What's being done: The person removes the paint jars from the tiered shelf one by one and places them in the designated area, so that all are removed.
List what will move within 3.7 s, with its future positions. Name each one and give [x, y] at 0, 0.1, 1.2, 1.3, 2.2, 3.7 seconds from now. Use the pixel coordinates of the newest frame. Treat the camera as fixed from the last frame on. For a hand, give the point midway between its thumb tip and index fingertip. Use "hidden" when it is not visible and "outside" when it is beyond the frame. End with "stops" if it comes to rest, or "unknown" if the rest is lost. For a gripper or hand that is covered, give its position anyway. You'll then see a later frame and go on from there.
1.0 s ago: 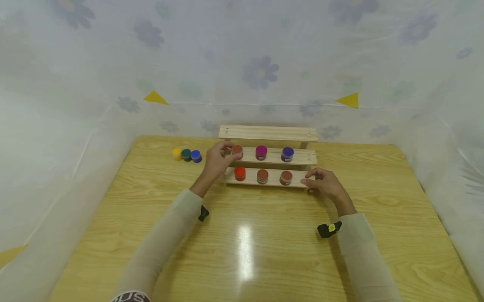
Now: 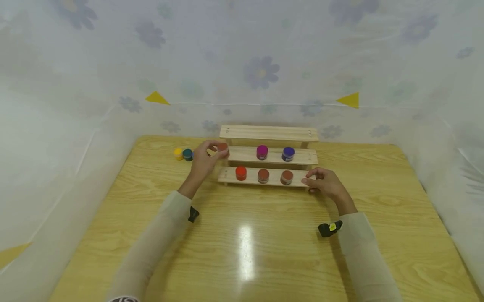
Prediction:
brown paint jar: [222, 148] [220, 148] [195, 160] [195, 161] stops
left hand: [226, 148] [224, 147] [199, 160] [198, 161] [196, 163] [229, 145]

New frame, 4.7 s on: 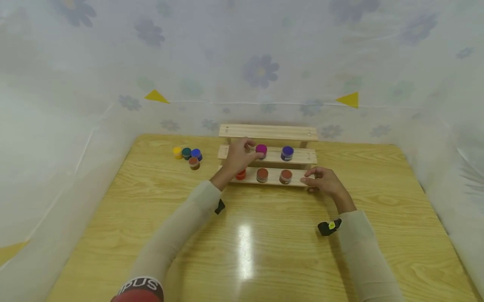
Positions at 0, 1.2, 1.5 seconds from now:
magenta paint jar: [261, 151] [252, 148] [243, 146]
left hand: [262, 149] [255, 147] [247, 146]

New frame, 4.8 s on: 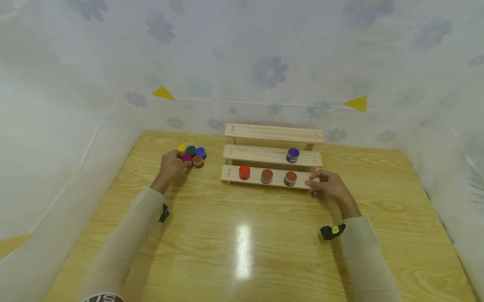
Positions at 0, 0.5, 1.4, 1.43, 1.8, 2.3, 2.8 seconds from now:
left hand: [189, 159] [188, 157] [203, 149] [204, 149] [220, 148] [239, 151] [252, 154]

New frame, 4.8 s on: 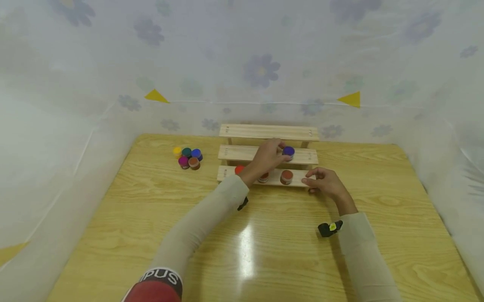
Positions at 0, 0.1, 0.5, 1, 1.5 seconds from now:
dark violet paint jar: [288, 153] [289, 153] [283, 153] [273, 150] [256, 148]
left hand: [291, 153] [291, 153] [286, 152] [276, 150] [259, 147]

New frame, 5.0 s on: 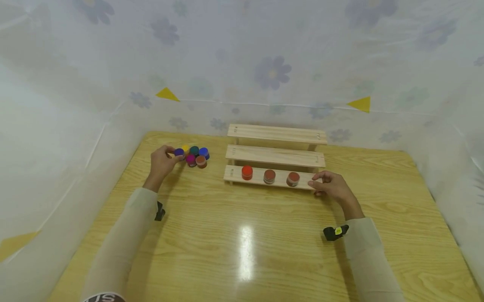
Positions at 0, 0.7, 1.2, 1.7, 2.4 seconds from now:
left hand: [180, 154] [180, 158] [180, 156] [183, 151] [211, 150]

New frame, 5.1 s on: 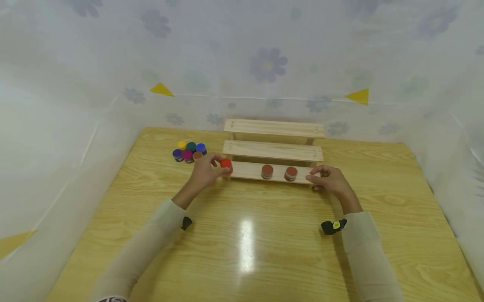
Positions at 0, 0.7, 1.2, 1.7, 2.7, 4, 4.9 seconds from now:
red paint jar: [226, 165] [207, 162] [195, 165] stops
left hand: [229, 165] [209, 163] [197, 166] [195, 166] [200, 164] [252, 169] [271, 173]

